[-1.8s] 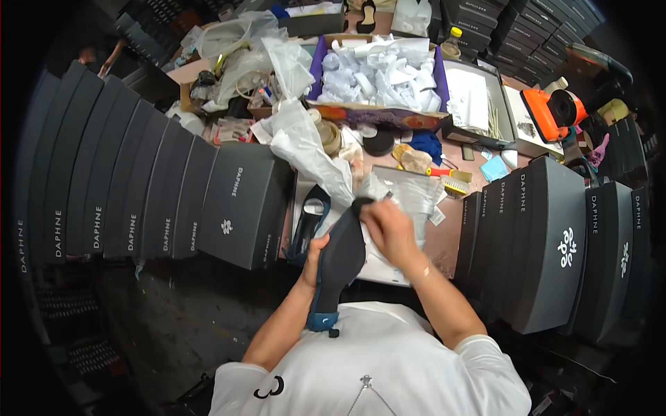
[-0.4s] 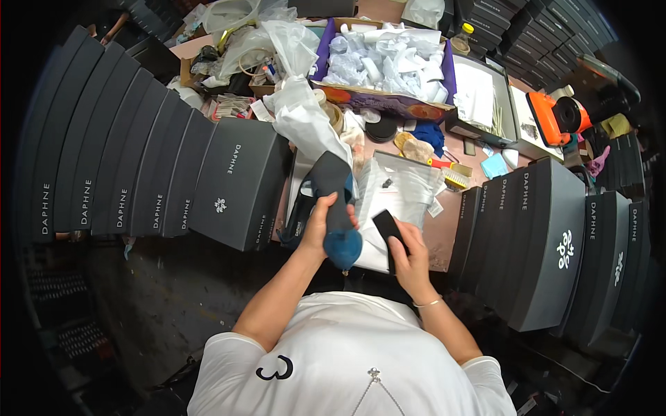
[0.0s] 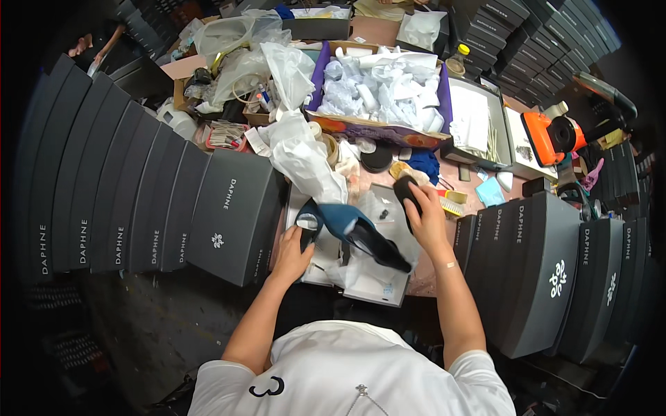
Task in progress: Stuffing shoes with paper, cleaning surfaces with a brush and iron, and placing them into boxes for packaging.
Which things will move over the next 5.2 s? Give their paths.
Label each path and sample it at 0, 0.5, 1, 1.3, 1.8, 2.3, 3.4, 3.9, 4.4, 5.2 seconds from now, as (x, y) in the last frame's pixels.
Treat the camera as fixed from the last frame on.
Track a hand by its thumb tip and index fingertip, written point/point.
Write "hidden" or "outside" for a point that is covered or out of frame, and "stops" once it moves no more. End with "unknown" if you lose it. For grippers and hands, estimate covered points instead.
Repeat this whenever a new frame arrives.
teal slingback high-heel shoe: (308, 224) (291, 233) (323, 283) (332, 293) (303, 280) (302, 243) (344, 297) (342, 295) (317, 229) (322, 237)
black oblong shoe brush: (408, 196) (391, 157) (369, 208) (365, 219) (319, 246) (303, 284) (379, 266) (359, 256) (446, 234) (446, 234)
left hand: (313, 246)/(299, 226) (300, 258)/(285, 221) (316, 316)/(335, 298) (320, 321)/(341, 303) (292, 254)/(331, 267) (289, 213)/(319, 222) (335, 314)/(347, 297) (333, 301)/(341, 289) (312, 233)/(292, 219) (315, 272)/(317, 245)
right hand: (408, 202)/(413, 184) (392, 157)/(394, 145) (367, 235)/(355, 219) (374, 232)/(367, 218) (324, 267)/(313, 249) (318, 305)/(297, 295) (386, 284)/(388, 270) (373, 271)/(371, 255) (396, 242)/(401, 224) (328, 299)/(337, 258)

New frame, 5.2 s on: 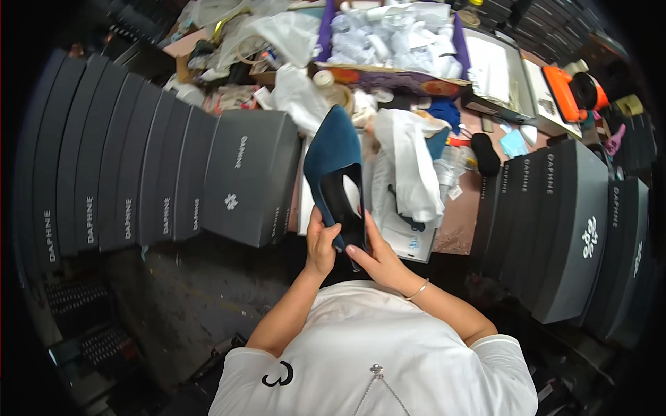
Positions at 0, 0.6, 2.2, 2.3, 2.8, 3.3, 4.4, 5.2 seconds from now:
teal slingback high-heel shoe: (435, 148) (435, 148) (435, 148) (435, 148) (435, 148) (435, 148) (435, 148) (394, 197)
teal slingback high-heel shoe: (338, 182) (314, 255) (332, 240) (324, 254) (301, 222) (311, 233) (331, 196) (331, 196)
yellow brush with red handle: (459, 142) (459, 142) (385, 203) (382, 204) (378, 232) (343, 214) (395, 197) (421, 173)
left hand: (334, 224)/(335, 196) (316, 228)/(349, 226) (345, 207)/(358, 204) (340, 212)/(351, 209) (302, 196)/(318, 193) (311, 198)/(320, 193) (337, 233)/(345, 232) (361, 204)/(384, 211)
right hand: (350, 254)/(358, 210) (355, 256)/(337, 226) (396, 236)/(392, 206) (395, 237)/(388, 207) (389, 254)/(381, 229) (360, 246)/(351, 221) (402, 220)/(411, 183) (404, 209)/(409, 179)

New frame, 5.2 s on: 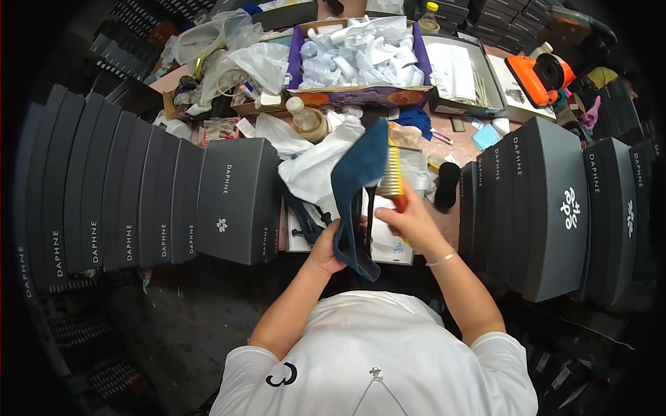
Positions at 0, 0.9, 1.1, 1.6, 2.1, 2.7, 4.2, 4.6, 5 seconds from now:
teal slingback high-heel shoe: (354, 198) (339, 271) (278, 239) (298, 272) (282, 234) (309, 208) (387, 201) (374, 190) (374, 190)
yellow brush with red handle: (392, 179) (356, 243) (393, 226) (314, 228) (341, 230) (445, 129) stops
white tissue wrapper: (317, 170) (317, 170) (317, 170) (317, 170) (317, 170) (317, 170) (317, 170) (317, 170) (322, 154)
left hand: (339, 215)/(362, 219) (309, 210)/(333, 218) (277, 208)/(304, 210) (270, 206)/(296, 204) (269, 193)/(300, 196) (336, 225)/(351, 233) (370, 241)/(388, 256) (368, 243)/(384, 269) (293, 171)/(292, 161)
right hand: (377, 213)/(380, 185) (369, 254)/(348, 235) (398, 248)/(386, 223) (325, 250)/(318, 234) (367, 227)/(353, 217) (448, 193)/(460, 172) (409, 206)/(407, 196) (398, 160)/(398, 144) (351, 162)/(346, 126)

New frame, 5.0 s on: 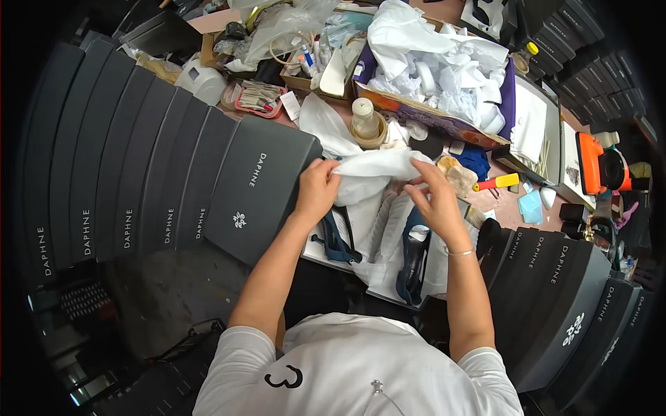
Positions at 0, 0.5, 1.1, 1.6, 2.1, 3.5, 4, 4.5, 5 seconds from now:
teal slingback high-heel shoe: (414, 253) (414, 253) (414, 253) (414, 253) (414, 253) (414, 253) (439, 279) (408, 256) (413, 246)
white tissue wrapper: (375, 172) (369, 259) (344, 314) (373, 315) (357, 317) (341, 172) (344, 164) (348, 155) (348, 155)
white ribbed foam wrapping sheet: (393, 244) (393, 244) (393, 244) (438, 244) (400, 231) (419, 236) (467, 293) (402, 250) (386, 238)
open grey shoebox: (408, 250) (408, 250) (442, 260) (472, 261) (422, 238) (412, 244) stops
left hand: (336, 178)/(338, 166) (347, 289)/(350, 284) (348, 310)/(361, 287) (403, 318)/(426, 281) (360, 298)/(368, 278) (335, 224)/(340, 213) (404, 271)/(420, 220) (331, 268)/(333, 245) (302, 266)/(300, 252)
right hand: (406, 197)/(415, 156) (407, 251)/(408, 230) (462, 276)/(462, 274) (484, 283)/(483, 281) (445, 255)/(451, 253) (459, 258)/(456, 261) (511, 258)/(506, 261) (468, 262)/(468, 266) (462, 255)/(471, 252)

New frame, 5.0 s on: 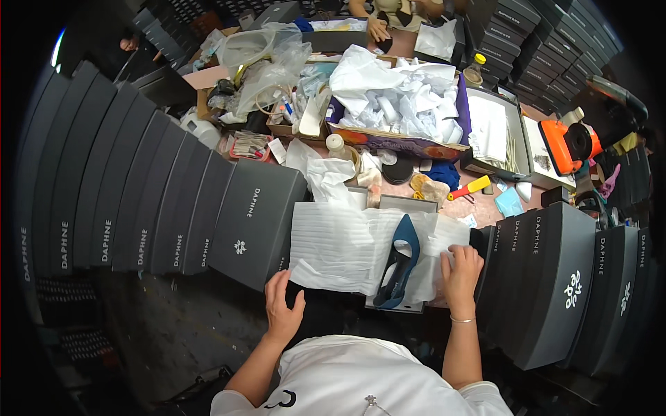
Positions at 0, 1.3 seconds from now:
white tissue wrapper: (328, 182) (279, 162)
white ribbed foam wrapping sheet: (369, 250) (379, 229)
left hand: (298, 285)/(295, 272) (243, 195)/(239, 180)
right hand: (444, 255)/(452, 250) (265, 222)/(261, 194)

